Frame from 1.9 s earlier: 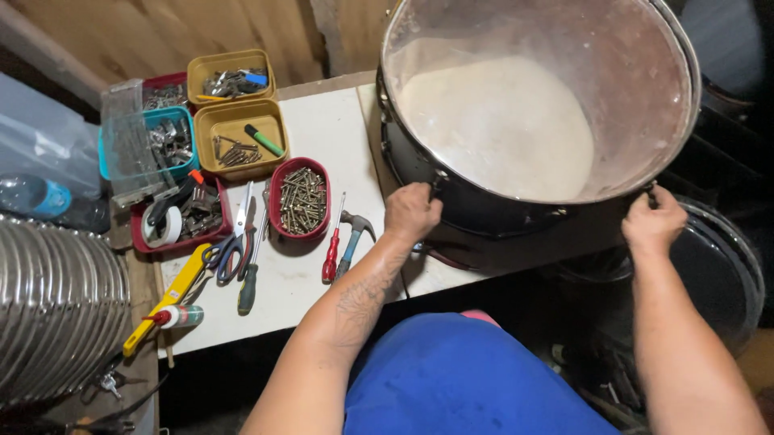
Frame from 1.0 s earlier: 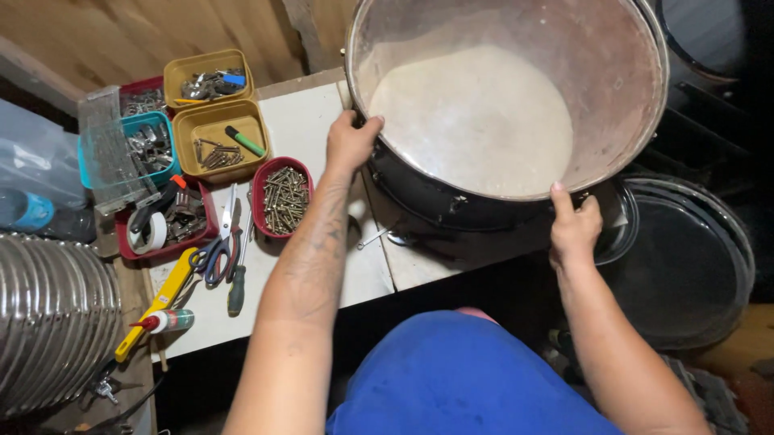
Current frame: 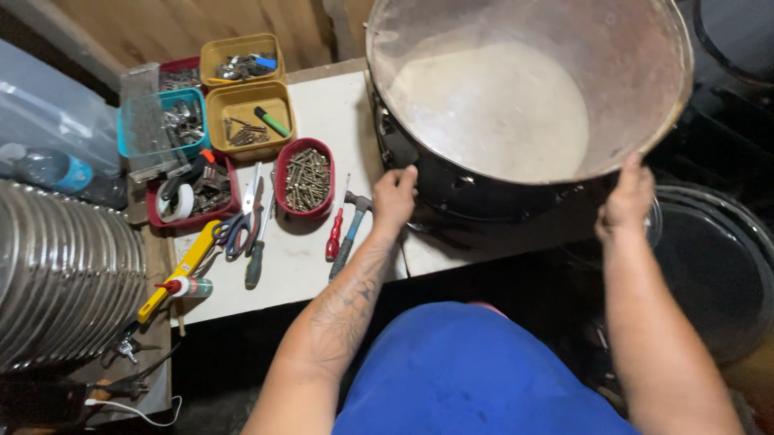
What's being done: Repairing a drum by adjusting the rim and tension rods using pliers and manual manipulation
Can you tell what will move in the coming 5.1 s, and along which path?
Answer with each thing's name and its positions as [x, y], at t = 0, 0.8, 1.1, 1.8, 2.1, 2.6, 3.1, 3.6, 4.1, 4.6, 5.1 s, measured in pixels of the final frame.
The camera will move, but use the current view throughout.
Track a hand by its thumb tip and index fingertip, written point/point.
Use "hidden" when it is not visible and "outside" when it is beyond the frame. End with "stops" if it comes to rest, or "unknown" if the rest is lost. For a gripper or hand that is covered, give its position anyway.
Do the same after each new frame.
large black drum with clear head: [526, 99] [516, 103] [511, 102] [539, 90] [569, 93] [561, 98] [566, 97] [562, 98] [565, 98] stops
left hand: [411, 168]/[413, 179] [462, 193]/[455, 185] [464, 191]/[459, 187] [532, 210]/[530, 199] [571, 192]/[565, 177] [573, 190]/[562, 176] [572, 190]/[567, 175] [580, 188]/[585, 172] [588, 186]/[595, 177] [581, 186]/[591, 176] [584, 183]/[597, 174]
right hand: [637, 156]/[622, 160] [535, 240]/[541, 235] [561, 207]/[578, 201] [573, 198]/[581, 194] [627, 195]/[640, 188] [570, 203]/[578, 197] [573, 202]/[579, 198] [581, 203]/[581, 199] [584, 202]/[584, 198] [575, 204]/[588, 197] [570, 197]/[582, 195]

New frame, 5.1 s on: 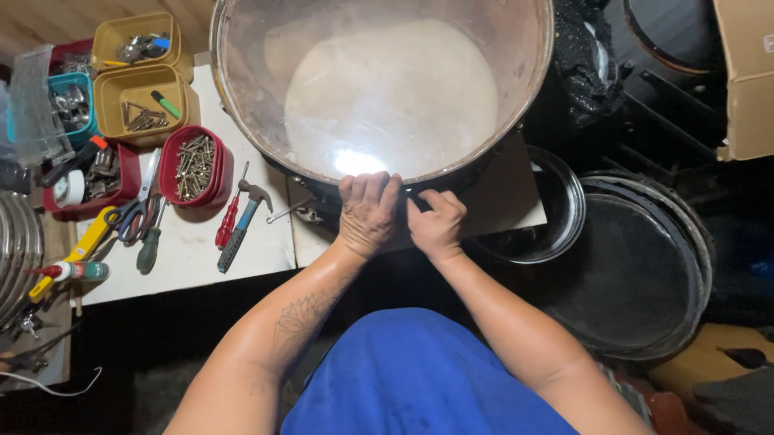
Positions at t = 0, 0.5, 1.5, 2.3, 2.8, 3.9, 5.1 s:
large black drum with clear head: [382, 94] [382, 95] [381, 94] [386, 92] [392, 86] [397, 88] [391, 77]
left hand: [394, 187]/[400, 179] [395, 191]/[400, 180] [365, 180]/[374, 172] [382, 198]/[371, 195] [378, 194]/[374, 189] [362, 169]/[365, 174] [274, 116]/[256, 124]
right hand: [408, 198]/[418, 197] [431, 197]/[439, 196] [400, 164]/[402, 177] [400, 165]/[402, 181] [396, 164]/[398, 178] [397, 162]/[399, 176] [394, 161]/[397, 187]

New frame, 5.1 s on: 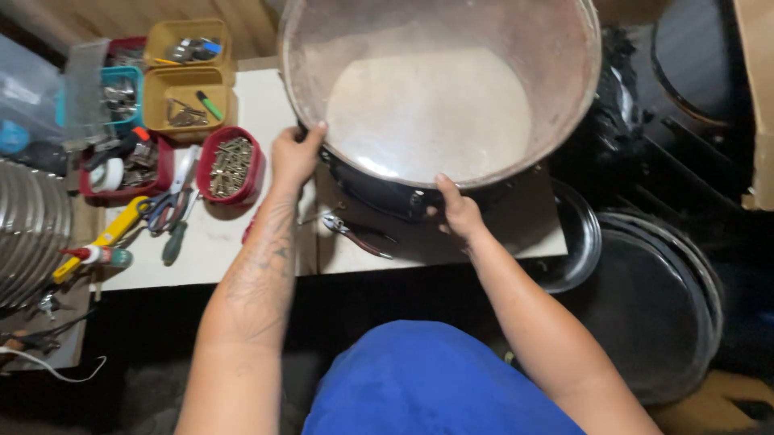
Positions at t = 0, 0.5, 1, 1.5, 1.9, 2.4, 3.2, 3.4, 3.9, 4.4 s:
left hand: [325, 124]/[304, 130] [314, 122]/[310, 131] [314, 121]/[309, 131] [321, 134]/[316, 146] [383, 185]/[364, 202] [336, 158]/[331, 188] [339, 158]/[325, 168] [338, 155]/[325, 166] [325, 144]/[320, 153] [323, 142]/[321, 155]
right hand: [436, 177]/[432, 202] [438, 177]/[435, 203] [437, 178]/[436, 207] [448, 177]/[450, 197] [541, 155]/[532, 169] [488, 198]/[480, 217] [457, 196]/[457, 211] stops

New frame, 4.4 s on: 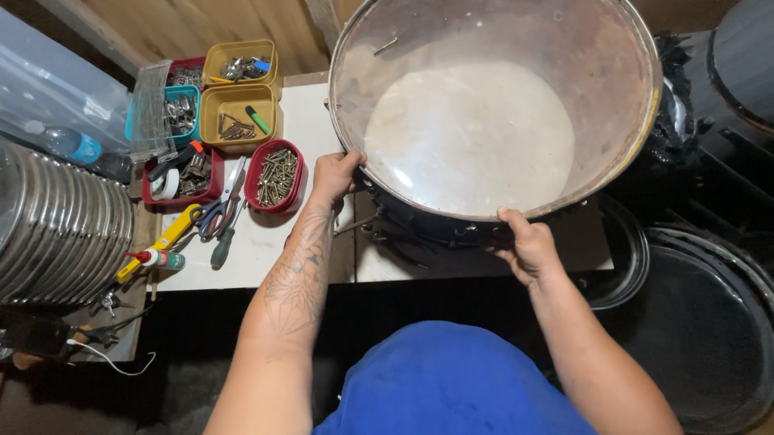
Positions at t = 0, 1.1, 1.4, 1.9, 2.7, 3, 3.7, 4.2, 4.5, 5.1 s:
large black drum with clear head: [493, 118] [463, 117] [461, 117] [459, 118] [464, 119] [460, 116] [434, 122] [422, 121] stops
left hand: [365, 158]/[361, 171] [409, 221]/[399, 221] [429, 222]/[413, 225] [431, 224]/[418, 218] [428, 234]/[416, 231] [428, 234]/[409, 227] [355, 244]/[351, 239] [336, 242]/[335, 235] stops
right hand: [499, 208]/[501, 224] [460, 200]/[456, 231] [453, 213]/[448, 231] [454, 240]/[458, 241] [448, 248]/[453, 248] [447, 242]/[451, 238] [421, 208]/[428, 208] [429, 207]/[437, 206] stops

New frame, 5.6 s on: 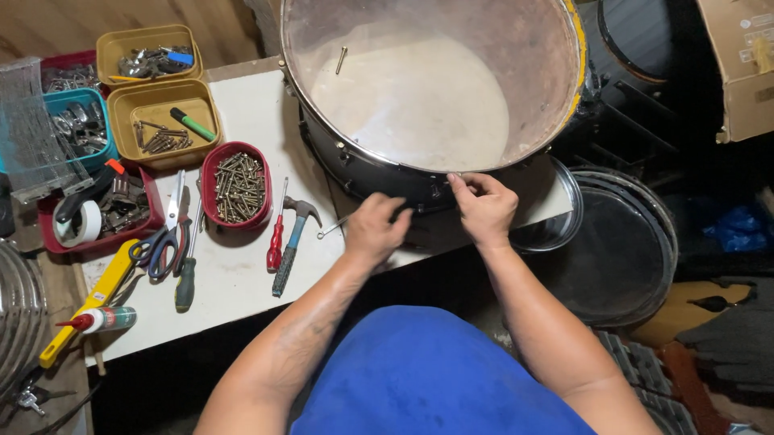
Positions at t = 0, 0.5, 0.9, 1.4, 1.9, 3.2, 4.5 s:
large black drum with clear head: [432, 92] [434, 95] [438, 97] [448, 97] [456, 98] [453, 99] [453, 92]
left hand: [408, 212]/[402, 202] [445, 195]/[438, 190] [445, 193]/[440, 191] [443, 202]/[426, 197] [441, 194]/[431, 202] [414, 220]/[408, 211] [357, 235]/[348, 223]
right hand: [454, 175]/[463, 175] [455, 177]/[463, 177] [462, 191]/[463, 188] [453, 195]/[456, 190] [444, 190]/[453, 191] [447, 201]/[455, 196] [448, 187]/[452, 187]

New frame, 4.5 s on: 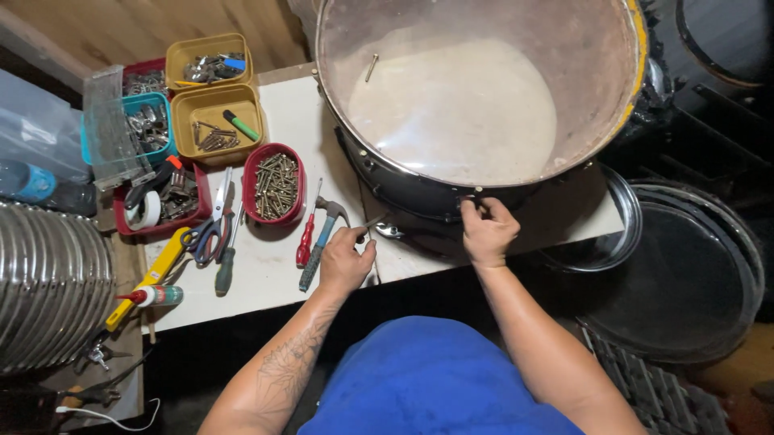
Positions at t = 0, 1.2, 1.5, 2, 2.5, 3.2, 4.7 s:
large black drum with clear head: [480, 101] [515, 79] [517, 79] [489, 82] [478, 96] [481, 100] [480, 91]
left hand: [373, 242]/[365, 230] [384, 147]/[378, 159] [379, 147]/[375, 161] [380, 145]/[371, 166] [382, 142]/[372, 162] [382, 170]/[361, 172] [448, 193]/[463, 170]
right hand: [470, 200]/[475, 200] [514, 177]/[514, 204] [513, 179]/[516, 204] [474, 208]/[480, 210] [471, 202]/[479, 205] [473, 211]/[481, 213] [461, 199]/[474, 201]

